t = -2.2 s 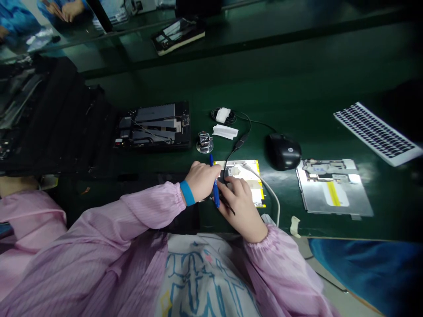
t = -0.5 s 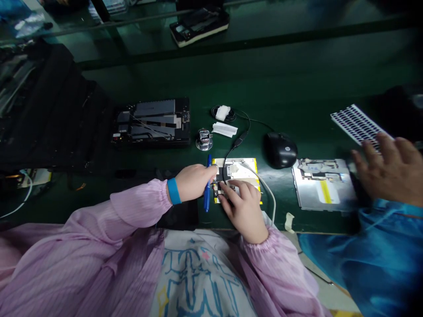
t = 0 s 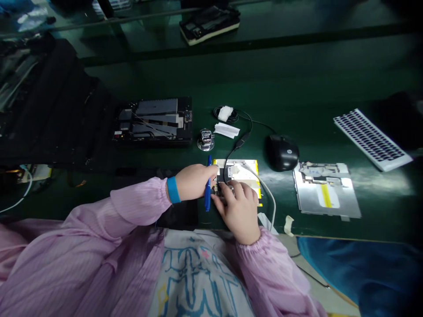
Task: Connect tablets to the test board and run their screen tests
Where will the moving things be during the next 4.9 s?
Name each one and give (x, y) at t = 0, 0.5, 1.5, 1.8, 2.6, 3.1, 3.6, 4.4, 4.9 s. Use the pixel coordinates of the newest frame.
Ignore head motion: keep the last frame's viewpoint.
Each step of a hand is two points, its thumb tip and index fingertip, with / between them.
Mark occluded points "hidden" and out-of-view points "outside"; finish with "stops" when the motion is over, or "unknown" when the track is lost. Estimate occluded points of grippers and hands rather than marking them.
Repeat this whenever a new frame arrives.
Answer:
blue pen: (208, 183) (117, 187) (112, 179) (110, 177) (108, 180) (112, 179) (111, 180) (93, 181) (98, 179)
black tablet screen assembly: (155, 197) (155, 197) (155, 197) (155, 197) (158, 204) (161, 203) (160, 206) (152, 208) (156, 205)
clear protective film: hidden hidden hidden hidden hidden hidden hidden (140, 209) (166, 233)
left hand: (214, 182)/(210, 184) (136, 180)/(130, 181) (124, 178)/(113, 178) (125, 177)/(111, 177) (124, 168)/(116, 173) (126, 169)/(118, 175) (123, 168)/(119, 176) (91, 166)/(115, 174) (99, 166)/(119, 172)
right hand: (215, 196)/(219, 184) (219, 190)/(226, 175) (221, 182)/(223, 164) (220, 183)/(229, 163) (218, 195)/(226, 174) (161, 225)/(159, 199) (145, 239)/(133, 219) (117, 178)/(119, 181) (179, 198)/(178, 202)

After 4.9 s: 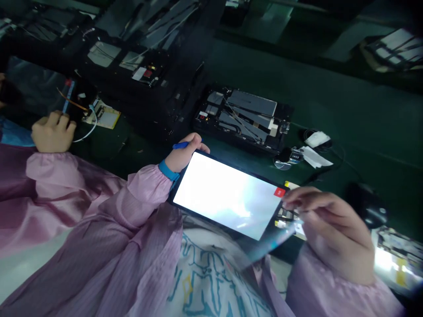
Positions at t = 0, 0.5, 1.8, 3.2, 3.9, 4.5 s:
clear protective film: (264, 238) (298, 237) (294, 230) (280, 211) (254, 207) (237, 208)
left hand: (200, 133)/(198, 147) (203, 128)/(198, 145) (210, 139)/(200, 145) stops
right hand: (302, 209)/(301, 213) (399, 249)/(378, 217) outside/(353, 190) outside/(351, 162) (357, 200)/(307, 176) (212, 281)/(197, 235)

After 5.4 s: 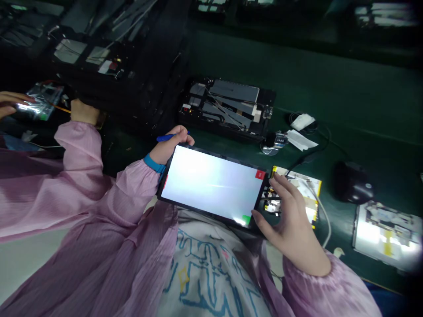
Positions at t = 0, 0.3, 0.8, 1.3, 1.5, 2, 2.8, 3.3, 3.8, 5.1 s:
blue pen: (167, 137) (166, 138) (167, 138) (167, 138) (167, 137) (166, 136) (178, 128) (178, 127) (180, 126) (171, 131)
black tablet screen assembly: (213, 187) (213, 187) (213, 186) (212, 186) (214, 186) (210, 185) (215, 177) (211, 177) (212, 175) (215, 183)
white USB cable: (323, 210) (323, 210) (323, 210) (323, 210) (323, 210) (311, 188) (268, 205) (264, 201) (263, 196) (261, 200)
left hand: (187, 128)/(184, 137) (187, 127)/(184, 137) (187, 129)/(185, 138) (187, 128)/(185, 139) (188, 128)/(185, 138) (186, 127)/(184, 136) (184, 120)/(183, 132) (177, 123)/(179, 127) (183, 121)/(182, 129) (175, 110)/(178, 132)
right hand: (254, 210)/(270, 179) (249, 211)/(277, 177) (211, 216)/(202, 201) (210, 215)/(208, 210) (210, 217)/(209, 209) (287, 196)/(292, 190) (282, 207)/(277, 213) (275, 197)/(269, 204) (275, 194)/(269, 200) (270, 207)/(263, 198)

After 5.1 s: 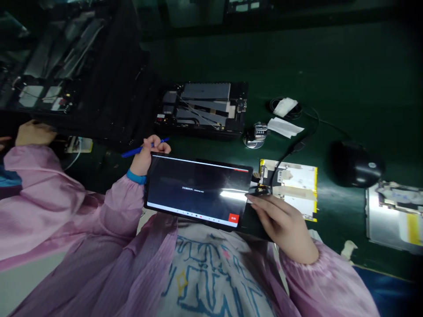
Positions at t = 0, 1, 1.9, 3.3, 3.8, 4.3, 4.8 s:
white USB cable: (250, 200) (254, 202) (310, 204) (285, 203) (278, 199) hidden hidden
black USB adapter cable: (283, 158) (283, 158) (283, 158) (283, 158) (283, 158) (269, 164) (269, 164)
left hand: (142, 129)/(154, 147) (144, 136)/(156, 145) (144, 135)/(156, 144) (148, 133)/(157, 143) (153, 134)/(159, 144) (145, 130)/(156, 147) (148, 132)/(157, 148)
right hand: (256, 207)/(246, 200) (251, 207)/(245, 199) (288, 203)/(290, 203) (258, 198)/(253, 200) (249, 195)/(249, 199) (251, 208)/(255, 205) (248, 212)/(244, 206)

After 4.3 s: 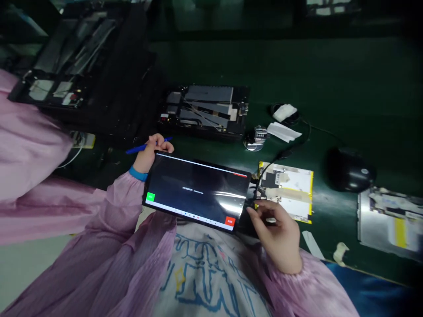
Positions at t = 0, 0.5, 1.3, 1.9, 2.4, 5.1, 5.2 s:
black USB adapter cable: (268, 166) (268, 166) (284, 159) (283, 164) stops
left hand: (150, 128)/(159, 146) (153, 130)/(160, 147) (154, 134)/(161, 149) (156, 139)/(162, 152) (156, 136)/(164, 151) (150, 128)/(162, 147) (149, 128)/(162, 147)
right hand: (250, 208)/(253, 205) (246, 211)/(243, 206) (260, 180)/(313, 149) (180, 229)/(180, 213) (204, 225)/(200, 218) (267, 186)/(249, 174) (265, 187)/(248, 174)

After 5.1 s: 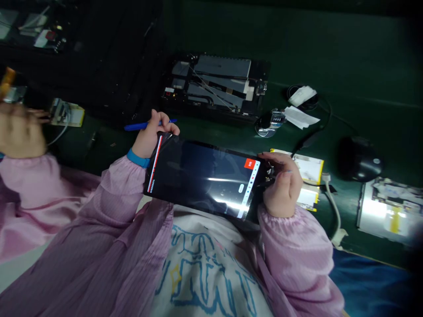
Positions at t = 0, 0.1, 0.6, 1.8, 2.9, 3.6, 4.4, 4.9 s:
blue pen: (149, 125) (149, 125) (149, 124) (148, 122) (146, 123) (140, 133) (80, 198) (119, 210)
black tablet screen assembly: (204, 177) (203, 177) (204, 176) (200, 175) (198, 175) (196, 179) (209, 203) (193, 175)
left hand: (152, 98)/(166, 125) (151, 99)/(165, 126) (150, 98)/(165, 124) (151, 100)/(163, 123) (151, 95)/(163, 123) (165, 128)/(156, 129) (128, 181)/(103, 171) (139, 194)/(132, 208)
right hand: (286, 172)/(262, 159) (284, 173)/(262, 159) (241, 209)/(273, 174) (283, 174)/(290, 155) (277, 176)/(271, 178) (276, 177)/(271, 177) (268, 214)/(270, 217) (254, 196)/(237, 182)

